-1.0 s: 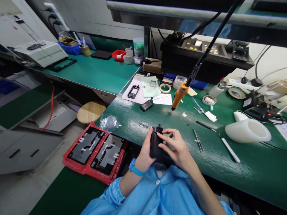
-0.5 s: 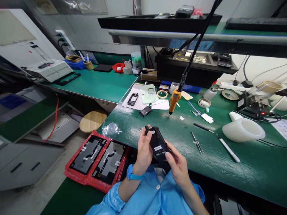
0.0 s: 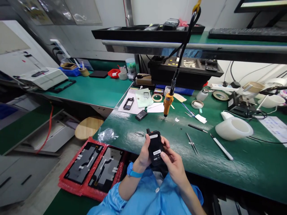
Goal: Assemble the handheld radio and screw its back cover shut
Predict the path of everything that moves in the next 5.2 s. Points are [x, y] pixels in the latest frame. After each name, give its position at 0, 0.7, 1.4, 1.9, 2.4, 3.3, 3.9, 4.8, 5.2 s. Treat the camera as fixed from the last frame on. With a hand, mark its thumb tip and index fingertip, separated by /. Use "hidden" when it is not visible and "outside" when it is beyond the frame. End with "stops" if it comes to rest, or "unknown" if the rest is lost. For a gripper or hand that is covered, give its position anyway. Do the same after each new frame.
black handheld radio: [156, 148] [161, 121] [161, 122] [160, 121] [161, 122] [162, 122] stops
left hand: [146, 133]/[160, 143] [156, 107]/[165, 120] [154, 108]/[165, 121] [155, 107]/[165, 120] [154, 110]/[163, 122] [156, 112]/[166, 124] [163, 117]/[166, 127] [169, 124]/[165, 126] [169, 124]/[167, 126]
right hand: [161, 151]/[155, 145] [164, 123]/[163, 133] [163, 124]/[159, 130] [163, 122]/[161, 132] [164, 123]/[160, 131] [168, 116]/[166, 116] [168, 117]/[166, 119] stops

